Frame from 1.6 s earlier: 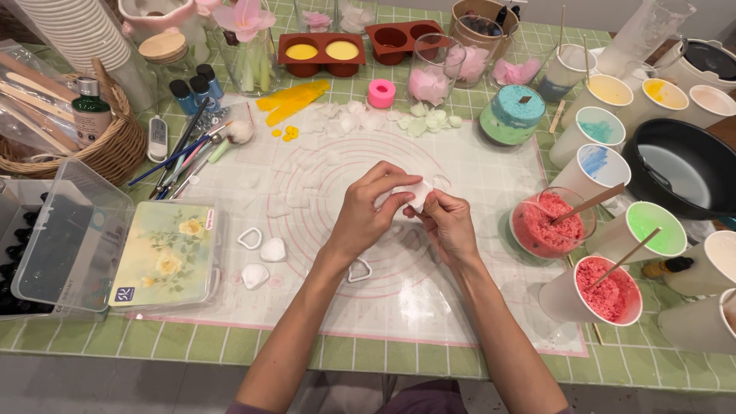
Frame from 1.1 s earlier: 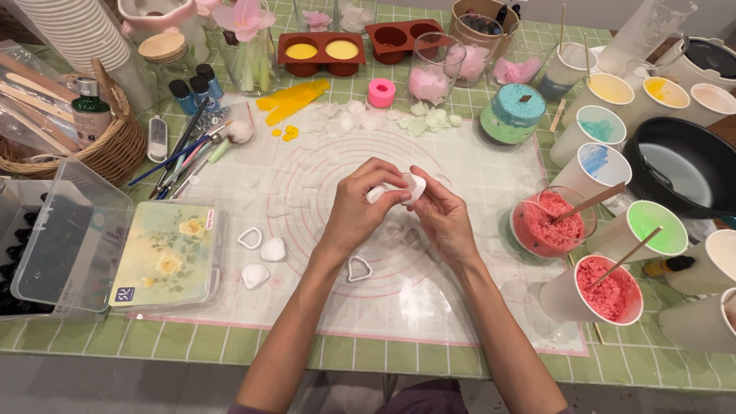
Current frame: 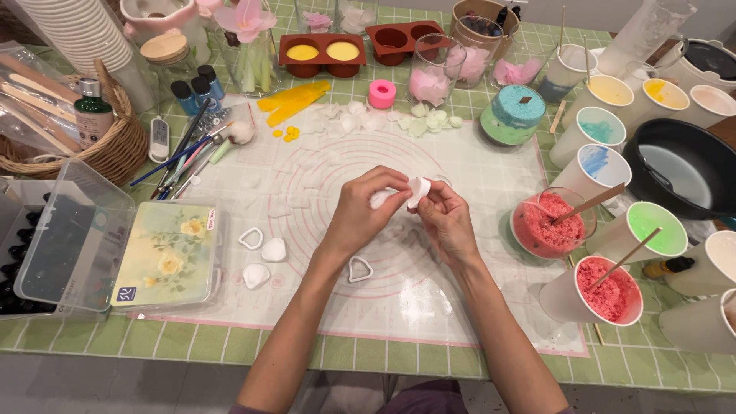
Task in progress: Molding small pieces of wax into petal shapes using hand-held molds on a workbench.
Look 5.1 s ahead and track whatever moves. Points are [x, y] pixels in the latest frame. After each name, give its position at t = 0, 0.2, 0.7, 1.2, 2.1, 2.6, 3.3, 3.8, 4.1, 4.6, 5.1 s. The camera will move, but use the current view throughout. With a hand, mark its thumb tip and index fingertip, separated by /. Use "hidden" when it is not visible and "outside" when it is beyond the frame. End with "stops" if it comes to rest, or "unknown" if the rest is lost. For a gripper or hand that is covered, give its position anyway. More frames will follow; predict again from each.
white petal mold half: [379, 199] [379, 200] hidden hidden hidden hidden [313, 274] stops
white petal mold half: [420, 191] [416, 191] [428, 175] [434, 175] [467, 172] [466, 189] [450, 200] [426, 212] hidden hidden hidden
white petal-shaped cutter: [360, 269] [360, 269] [360, 269] [360, 269] [360, 269] [360, 269] [372, 176] [379, 174] [382, 175] stops
left hand: [407, 198]/[405, 188] [403, 194]/[400, 188] [283, 151]/[276, 148] [262, 147]/[262, 145] [267, 153]/[257, 147] [337, 283]/[336, 255] [377, 184]/[365, 171] [384, 181]/[372, 169] [387, 184]/[375, 171] [384, 184]/[374, 172] [381, 180]/[375, 174]
right hand: [420, 200]/[418, 182] [417, 200]/[414, 182] [439, 183]/[431, 174] [448, 180]/[435, 172] [481, 175]/[468, 157] [480, 177]/[470, 171] [432, 191]/[427, 180] [410, 211]/[403, 197] [409, 203]/[403, 189] [395, 180]/[394, 173] [406, 180]/[391, 179]

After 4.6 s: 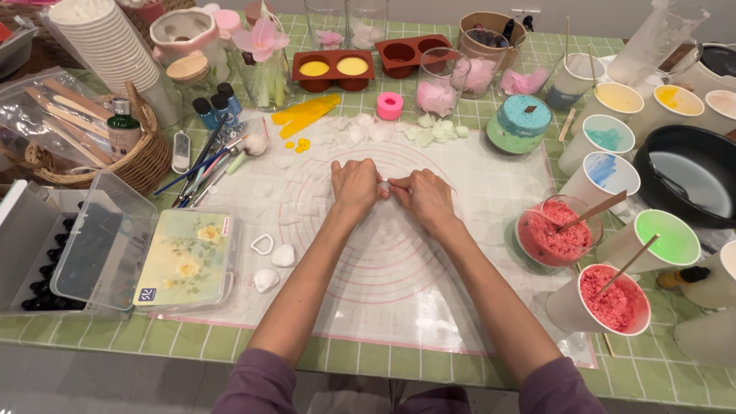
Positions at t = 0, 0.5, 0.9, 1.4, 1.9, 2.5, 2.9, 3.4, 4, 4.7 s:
white petal-shaped cutter: [384, 184] [388, 185] [388, 188] [387, 186] [386, 184] [377, 179] [371, 175] [397, 161] [424, 189] [418, 184]
left hand: [385, 193]/[375, 181] [382, 189]/[377, 184] [381, 185]/[377, 187] [382, 188]/[375, 186] [384, 196]/[375, 177] [389, 191]/[377, 174] [384, 168]/[377, 175] [389, 167]/[392, 158] [416, 192]/[421, 186] [412, 189]/[416, 179]
right hand: [394, 189]/[394, 182] [406, 189]/[392, 188] [400, 188]/[399, 192] [402, 189]/[393, 191] [407, 194]/[388, 184] [386, 223]/[397, 203] [386, 226]/[396, 203] [427, 176]/[416, 163] [435, 183]/[419, 186] [435, 183]/[416, 186]

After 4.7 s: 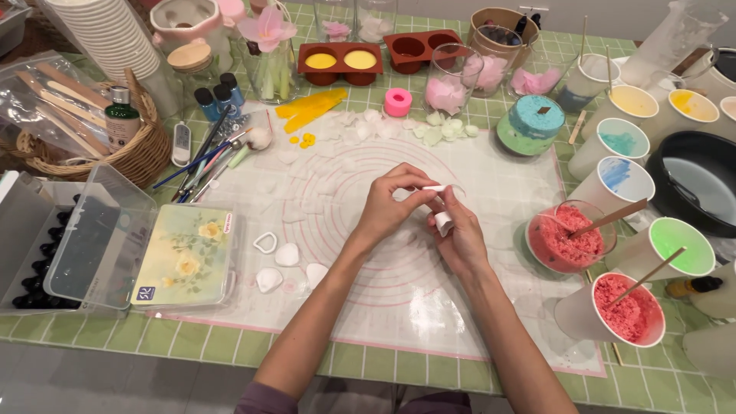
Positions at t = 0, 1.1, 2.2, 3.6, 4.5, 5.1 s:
white petal mold half: [316, 274] [316, 274] [316, 274] [316, 274] [419, 205] [426, 204]
white petal mold half: [443, 222] [435, 229] [428, 212] [420, 209] [425, 214] [433, 214]
white petal-shaped cutter: [434, 189] [371, 273] [371, 282] stops
left hand: [431, 195]/[436, 185] [377, 259]/[374, 250] [421, 203]/[417, 202] [367, 236]/[370, 215] [429, 231]/[436, 193] [427, 227]/[444, 194]
right hand: [454, 189]/[433, 190] [425, 210]/[421, 205] [443, 197]/[418, 193] [427, 210]/[415, 194] [445, 201]/[423, 192] [449, 198]/[429, 194]

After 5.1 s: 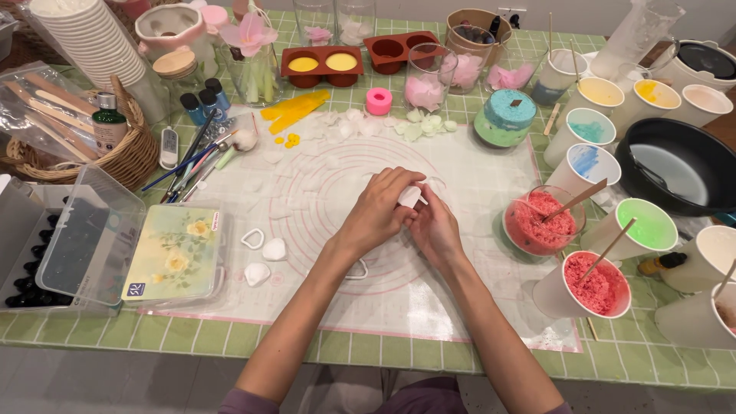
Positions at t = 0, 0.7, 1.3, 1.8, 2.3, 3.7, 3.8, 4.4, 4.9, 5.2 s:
white petal mold half: [409, 195] [421, 186] [418, 182] [416, 183] [413, 188] [403, 194] [404, 191] [409, 188] [407, 189] [411, 179]
white petal mold half: [415, 202] [421, 192] [414, 189] [412, 190] [410, 194] hidden hidden hidden hidden [407, 187]
left hand: [408, 213]/[421, 180] [425, 194]/[427, 175] [417, 195]/[407, 151] [417, 197]/[415, 182] [418, 195]/[410, 188] [407, 194]/[405, 189] [408, 192]/[408, 186] [404, 186]/[411, 186] [402, 185]/[410, 185] [413, 190]/[413, 172]
right hand: [429, 187]/[410, 183] [425, 191]/[414, 178] [416, 193]/[416, 170] [419, 197]/[416, 163] [421, 193]/[412, 181] [406, 200]/[401, 179] [408, 199]/[406, 174] [402, 196]/[405, 171] [404, 193]/[406, 174] [431, 186]/[416, 155]

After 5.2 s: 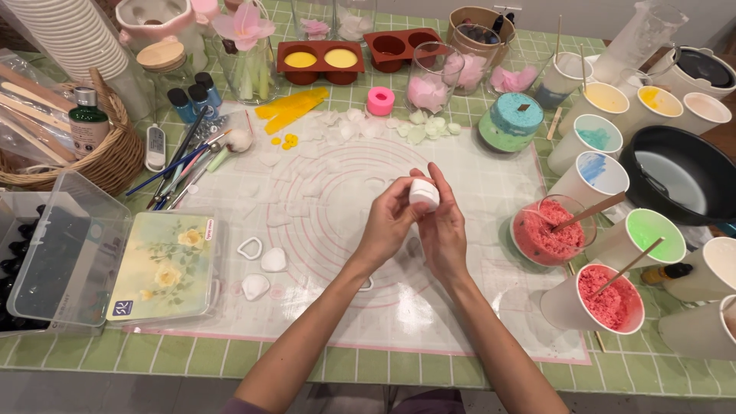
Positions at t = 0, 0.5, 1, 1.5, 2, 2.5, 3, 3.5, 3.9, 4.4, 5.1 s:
white petal mold half: [424, 190] [425, 196] [419, 194] [422, 191] [409, 193] [415, 195] [378, 191] [393, 208] [394, 209] [372, 192] [376, 196]
white petal mold half: [422, 200] [425, 204] [419, 202] [416, 203] [413, 204] [421, 202] [424, 203] [427, 206] [425, 208] [419, 208] [448, 219]
thin white wax petal: hidden hidden hidden hidden hidden hidden [423, 199] [425, 202] [421, 205] [404, 199] [409, 202]
left hand: [428, 204]/[427, 183] [427, 207]/[428, 194] [421, 198]/[423, 192] [426, 201]/[429, 186] [402, 201]/[404, 166] [427, 209]/[423, 186] [403, 187]/[406, 187] [418, 207]/[427, 188] [415, 206]/[417, 197] [395, 190]/[396, 187] [402, 193]/[404, 177]
right hand: [451, 202]/[432, 166] [437, 203]/[424, 186] [427, 207]/[423, 181] [435, 199]/[430, 177] [415, 211]/[419, 174] [426, 204]/[419, 186] [443, 200]/[417, 191] [438, 201]/[422, 197] [435, 201]/[417, 202] [436, 196]/[408, 193] [421, 207]/[417, 199]

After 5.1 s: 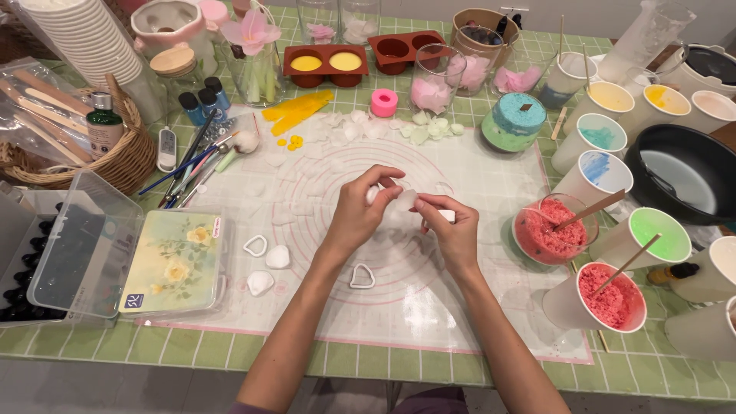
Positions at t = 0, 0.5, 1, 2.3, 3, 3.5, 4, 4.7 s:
white petal mold half: [374, 194] [366, 196] [365, 197] hidden hidden [330, 274] stops
white petal mold half: [445, 216] [440, 221] [437, 227] [461, 192] [463, 196] [455, 200] [420, 220] hidden
white petal-shaped cutter: [362, 276] [362, 276] [362, 276] [362, 276] [362, 276] [360, 233] [358, 195] [357, 195]
left hand: [399, 191]/[401, 175] [395, 190]/[397, 191] [394, 194]/[396, 196] [234, 160]/[227, 158] [352, 292]/[367, 261] [359, 256]/[368, 231] [354, 205]/[361, 186] [353, 205]/[361, 183]
right hand: [418, 205]/[415, 197] [413, 207]/[416, 194] [408, 211]/[411, 201] [460, 183]/[458, 178] [473, 181]/[464, 176] [466, 182]/[454, 183] [402, 218]/[393, 207] [381, 210]/[370, 195]

